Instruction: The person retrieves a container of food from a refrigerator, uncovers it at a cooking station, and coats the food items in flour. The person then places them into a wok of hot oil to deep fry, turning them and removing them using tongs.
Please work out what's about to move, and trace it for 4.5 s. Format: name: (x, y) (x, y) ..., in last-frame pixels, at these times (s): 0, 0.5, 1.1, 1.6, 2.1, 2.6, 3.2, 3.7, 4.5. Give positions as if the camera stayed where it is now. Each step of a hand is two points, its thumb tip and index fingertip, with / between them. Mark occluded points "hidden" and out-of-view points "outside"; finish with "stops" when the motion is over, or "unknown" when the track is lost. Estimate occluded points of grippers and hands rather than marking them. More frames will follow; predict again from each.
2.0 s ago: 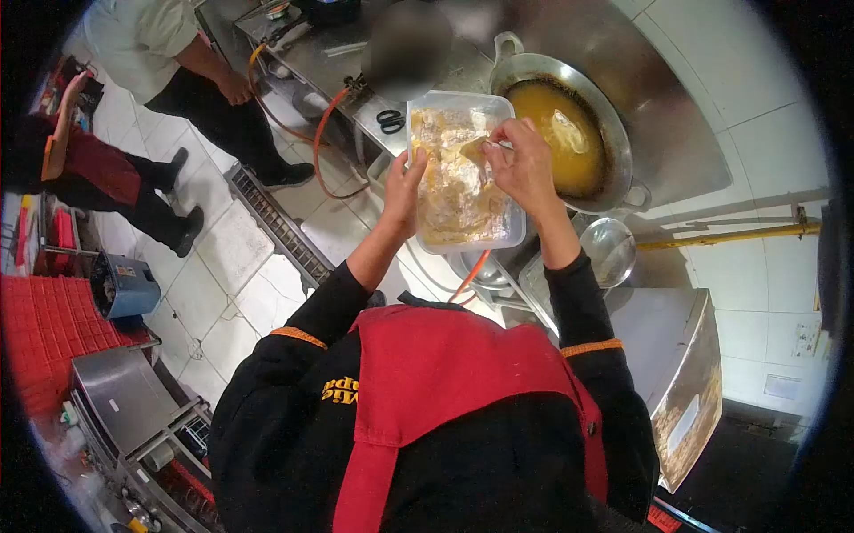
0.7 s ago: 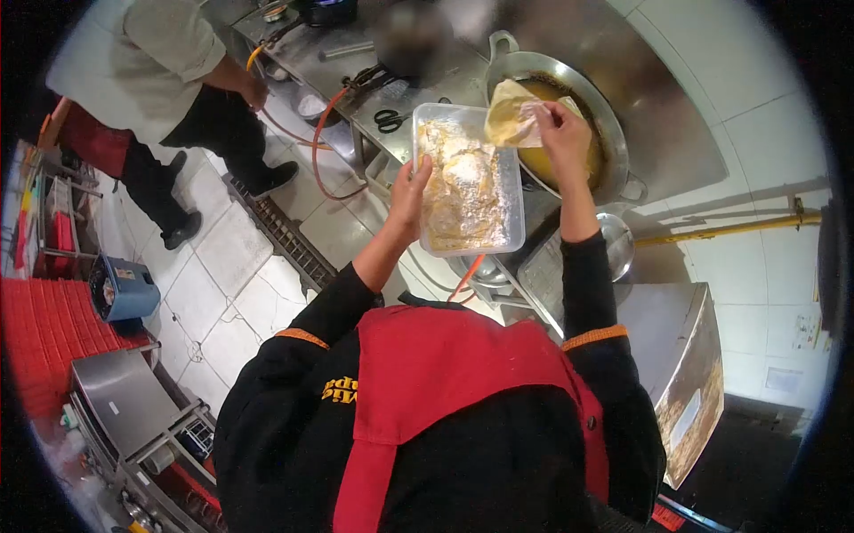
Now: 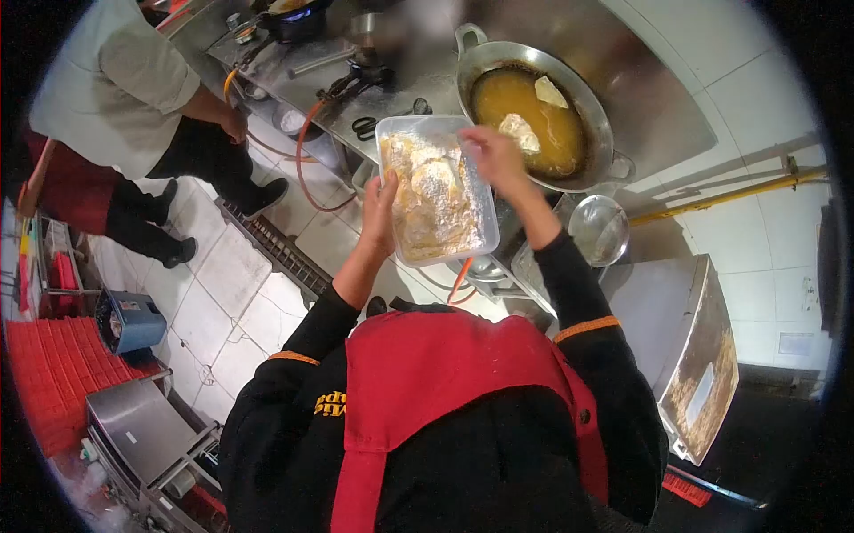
clear plastic food container: (436, 189) (437, 188) (434, 185) (435, 184) (435, 182) (435, 182) (424, 189) (427, 185) (408, 169)
triangular wonton: hidden (435, 165) (427, 161) (425, 156) (418, 144) (426, 141) (524, 136) (470, 148) (470, 148)
left hand: (391, 172)/(402, 172) (392, 169)/(404, 169) (390, 170)/(405, 170) (390, 171)/(400, 169) (390, 170)/(397, 167) (389, 169)/(396, 168) (380, 176)/(388, 176) (379, 175)/(386, 171) (361, 164)/(364, 164)
right hand: (466, 144)/(465, 133) (451, 183)/(453, 177) (455, 153)/(456, 149) (461, 142)/(459, 136) (461, 142)/(460, 128) (469, 132)/(468, 128) (545, 124)/(544, 128) (454, 141)/(460, 142) (414, 206)/(411, 168)

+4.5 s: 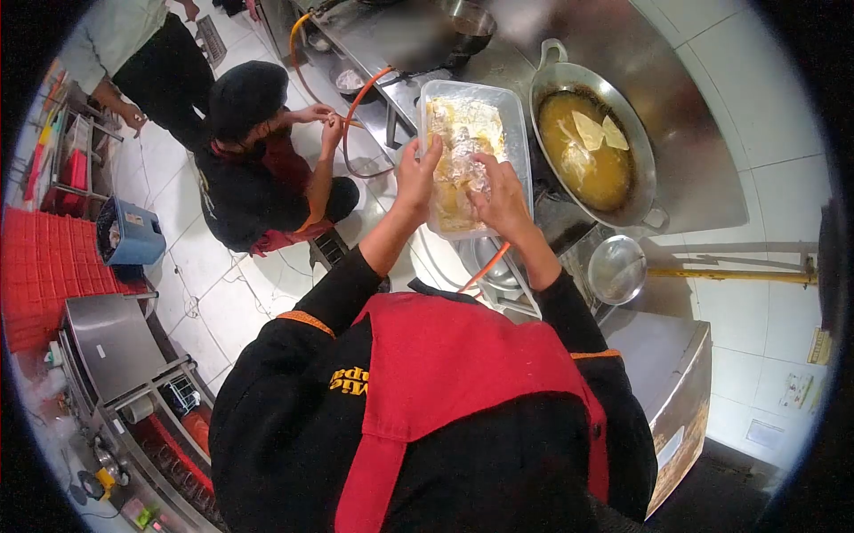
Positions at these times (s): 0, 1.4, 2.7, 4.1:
clear plastic food container: (475, 157) (490, 180) (496, 178) (495, 175)
triangular wonton: (463, 176) (551, 148) (604, 166) (604, 166)
left hand: (435, 139)/(432, 140) (449, 150)/(451, 152) (467, 160)/(453, 147) (459, 147)/(458, 146)
right hand: (471, 195)/(481, 157) (576, 134)/(578, 146) (506, 144)/(515, 123) (530, 130)/(535, 127)

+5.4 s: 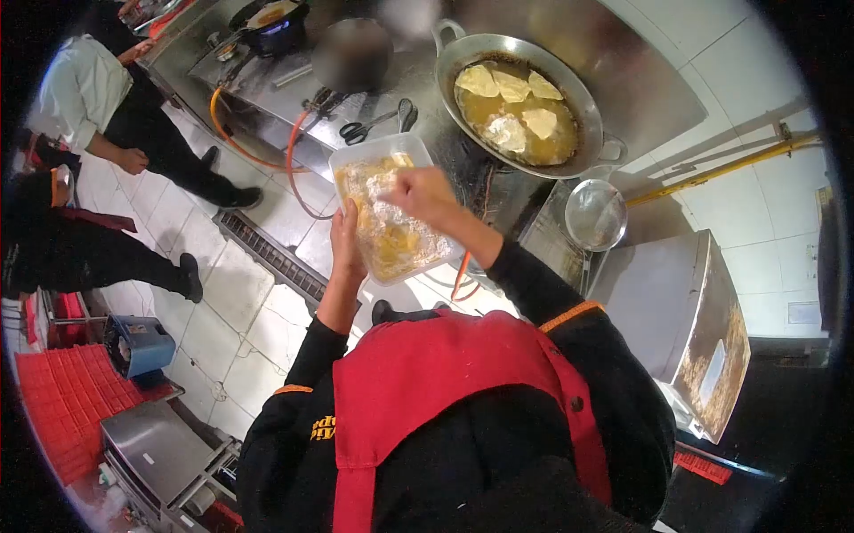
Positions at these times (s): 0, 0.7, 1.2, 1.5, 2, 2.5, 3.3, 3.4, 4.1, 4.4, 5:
clear plastic food container: (394, 208) (307, 258) (304, 248) (330, 235) (342, 219) (341, 215) (354, 207) (353, 208) (322, 181) (307, 188) (302, 208)
metal tongs: (406, 117) (406, 117) (406, 128) (389, 146) (542, 102) (569, 135) (571, 140) (573, 137) (565, 136) (574, 121) (588, 110)
triangular wonton: (543, 87) (543, 87) (543, 87) (543, 87) (543, 87) (543, 87) (543, 87) (543, 87) (543, 87) (543, 87) (556, 105)
triangular wonton: (539, 123) (539, 123) (539, 123) (539, 123) (539, 123) (537, 129) (553, 128) (550, 128) (555, 118) (577, 149) (577, 149)
left hand: (352, 201)/(365, 198) (271, 266)/(285, 258) (272, 252)/(283, 249) (293, 233)/(306, 230) (303, 221)/(319, 214) (302, 221)/(319, 213) (312, 213)/(327, 205) (311, 214)/(327, 206) (281, 182)/(298, 178) (264, 192)/(283, 184) (259, 214)/(278, 206)
right hand: (384, 200)/(404, 195) (381, 164)/(400, 151) (415, 161)/(421, 157) (403, 163)/(401, 169) (541, 140)/(550, 124) (576, 166)/(577, 149) (578, 175)/(578, 152) (579, 173)/(580, 150) (579, 176)/(580, 156) (591, 149)/(589, 135) (610, 126)/(610, 123)

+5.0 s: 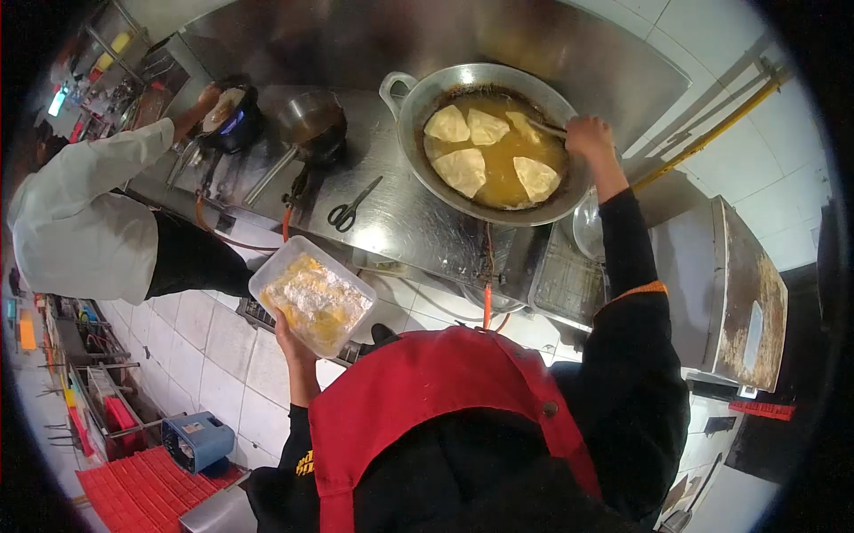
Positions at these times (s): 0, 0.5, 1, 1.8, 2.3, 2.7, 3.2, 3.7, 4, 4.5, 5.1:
metal tongs: (546, 128) (540, 122) (527, 168) (548, 138) (529, 150) (464, 144) (516, 117) (506, 130) (526, 157) (497, 161) (488, 164)
triangular wonton: (523, 127) (525, 114) (544, 132) (546, 144) (553, 157) stops
triangular wonton: (447, 125) (447, 125) (447, 125) (447, 125) (447, 125) (447, 125) (447, 125) (476, 116) (494, 110) stops
triangular wonton: (460, 171) (460, 171) (460, 171) (460, 171) (460, 171) (460, 171) (460, 171) (460, 171) (460, 171) (462, 152) (466, 136)
right hand: (575, 134)/(575, 130) (559, 139)/(562, 131) (568, 183)/(553, 165) (563, 154)/(562, 141) (553, 164)/(543, 144) (497, 170)/(488, 148) (541, 149)/(535, 129) (536, 156)/(531, 138) (579, 174)/(559, 152) (534, 182)/(519, 162) (527, 184)/(512, 164)

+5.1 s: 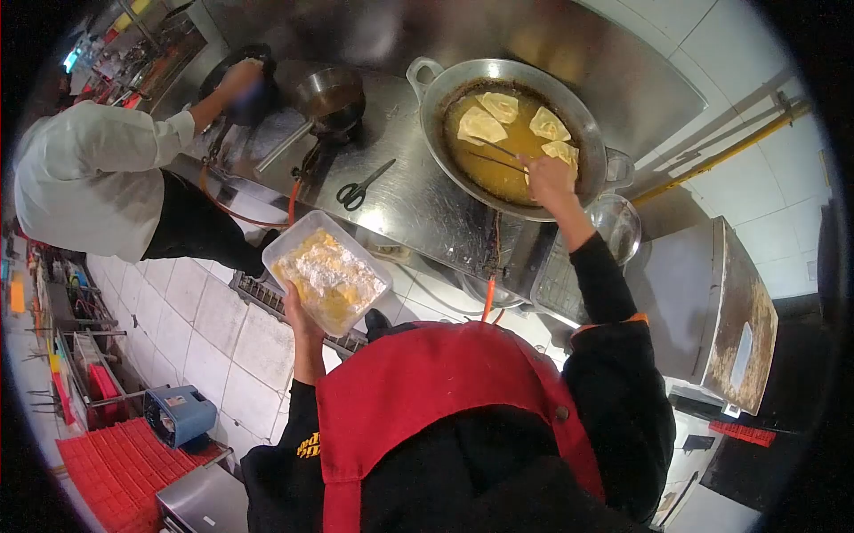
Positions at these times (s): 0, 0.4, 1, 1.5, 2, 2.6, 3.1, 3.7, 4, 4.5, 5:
metal tongs: (499, 156) (497, 151) (512, 135) (511, 148) (565, 180) (551, 180) (567, 182) (554, 142) (575, 139) (566, 149) (573, 180)
triangular wonton: (562, 153) (562, 153) (562, 153) (562, 153) (562, 153) (562, 153) (556, 161) (554, 171) stops
triangular wonton: (548, 125) (548, 125) (548, 125) (548, 125) (548, 125) (548, 125) (548, 125) (555, 129) (551, 123) (555, 133) (565, 141)
triangular wonton: (480, 127) (472, 127) (487, 126) (492, 150) (510, 129) stops
right hand: (535, 179)/(522, 159) (535, 167)/(524, 154) (538, 163)/(532, 138) (534, 178)/(529, 154) (591, 214)/(588, 186) (576, 218)/(574, 190) (592, 212)/(589, 188) (572, 168)/(570, 164) (594, 167)/(591, 148) (583, 178)/(581, 156) (608, 206)/(598, 184)

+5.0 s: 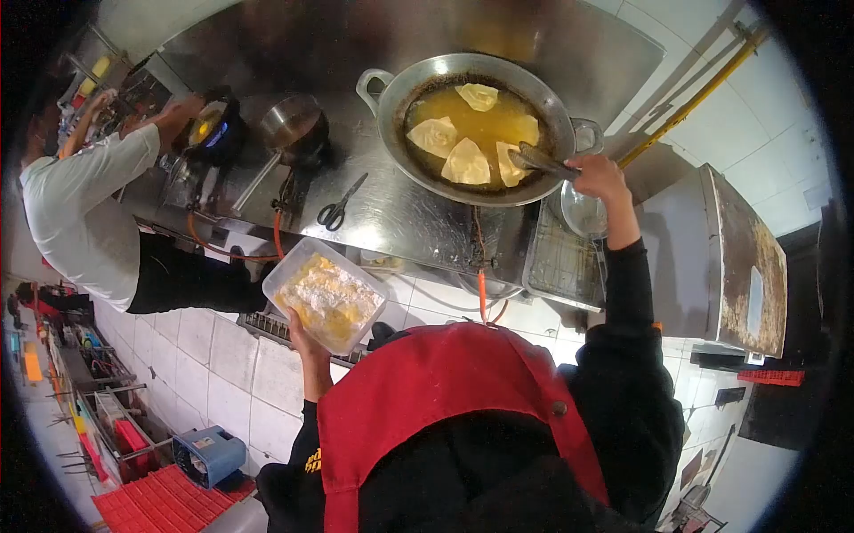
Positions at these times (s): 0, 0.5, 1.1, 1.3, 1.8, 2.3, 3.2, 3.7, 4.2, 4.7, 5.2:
metal tongs: (543, 161) (552, 173) (548, 171) (528, 164) (548, 125) (530, 128) (564, 135) (570, 126) (550, 148) (561, 114) (532, 128)
triangular wonton: (511, 163) (511, 163) (511, 163) (516, 144) (516, 118) (519, 109) (504, 138) (504, 138) (504, 138) (523, 97) (501, 127)
right hand: (583, 180)/(569, 160) (594, 189)/(579, 175) (587, 181)/(573, 170) (563, 179)/(562, 176) (578, 144)/(570, 128) (551, 149)/(548, 132) (590, 157)/(591, 152) (600, 156)/(593, 136) (577, 166)/(570, 152) (590, 139)/(583, 118) (568, 154)/(556, 131)

